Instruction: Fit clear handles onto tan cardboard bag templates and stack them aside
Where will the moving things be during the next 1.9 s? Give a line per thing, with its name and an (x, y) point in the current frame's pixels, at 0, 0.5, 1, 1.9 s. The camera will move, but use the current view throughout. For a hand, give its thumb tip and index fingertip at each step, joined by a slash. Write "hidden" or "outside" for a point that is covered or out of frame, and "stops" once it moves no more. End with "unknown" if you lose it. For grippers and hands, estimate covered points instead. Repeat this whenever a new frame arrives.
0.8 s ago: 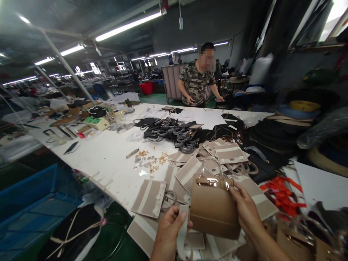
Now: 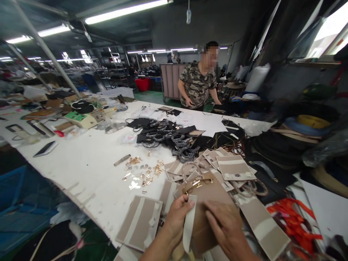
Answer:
tan bag panel with gold clasp and handle: (206, 214) (205, 238) outside (198, 242)
pale tape backing strip: (189, 221) (188, 251) outside outside
left hand: (194, 203)/(193, 203) (197, 225)/(195, 222) (203, 251)/(200, 244) (189, 243)/(189, 236)
right hand: (212, 212)/(208, 198) (215, 215)/(209, 205) (211, 240)/(202, 228) (202, 232)/(195, 226)

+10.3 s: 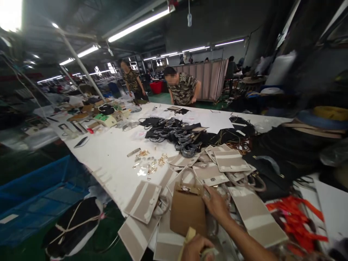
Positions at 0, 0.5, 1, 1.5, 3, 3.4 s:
pale tape backing strip: hidden (201, 241) (205, 238) (208, 235) (196, 240) (200, 243)
right hand: (206, 195)/(204, 184) (207, 211)/(204, 203) (205, 237)/(206, 241) (217, 229)/(219, 234) (214, 176)/(214, 171) (208, 231)/(208, 233)

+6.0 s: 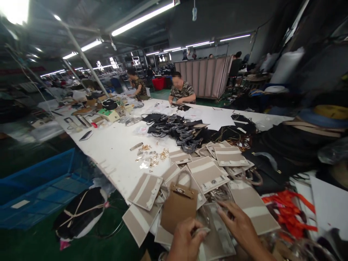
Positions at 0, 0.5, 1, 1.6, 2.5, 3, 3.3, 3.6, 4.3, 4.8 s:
pale tape backing strip: (200, 232) (205, 231) (209, 230) (205, 217) (203, 222) (206, 229) (207, 220) (201, 220) (196, 214) (202, 226)

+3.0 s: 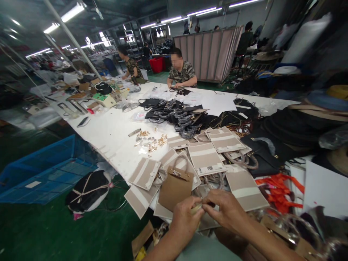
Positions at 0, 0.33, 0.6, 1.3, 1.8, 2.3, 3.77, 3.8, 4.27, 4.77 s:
tan bag panel with gold clasp and handle: (176, 188) (176, 188) (176, 188) (176, 188) (176, 188) (176, 188) (176, 188) (176, 188) (177, 197) (173, 199)
pale tape backing strip: (198, 207) (199, 200) (194, 200) (190, 195) (194, 206) (198, 201) (183, 199) (182, 201) hidden hidden
left hand: (203, 210)/(204, 207) (200, 204)/(200, 212) (201, 200)/(201, 204) (192, 194)/(195, 196) (194, 200)/(191, 205) (200, 203)/(198, 208) (186, 196)/(186, 201) (184, 197)/(184, 202) (145, 219)/(147, 230) (135, 197)/(137, 187)
right hand: (205, 206)/(205, 210) (207, 196)/(208, 201) (213, 167)/(213, 171) (201, 167)/(200, 164) (195, 195)/(198, 200) (205, 195)/(201, 189) (211, 160)/(210, 158) (210, 161)/(209, 159) (187, 193)/(188, 194) (179, 195)/(182, 200)

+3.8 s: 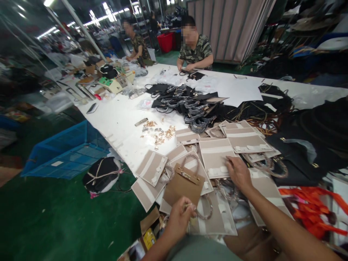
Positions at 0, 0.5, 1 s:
tan bag panel with gold clasp and handle: (184, 187) (184, 197) (180, 200)
left hand: (193, 205)/(192, 210) (150, 222)/(152, 230) (141, 191)/(143, 181)
right hand: (226, 164)/(224, 160) (196, 199)/(197, 198) (188, 202)/(191, 207)

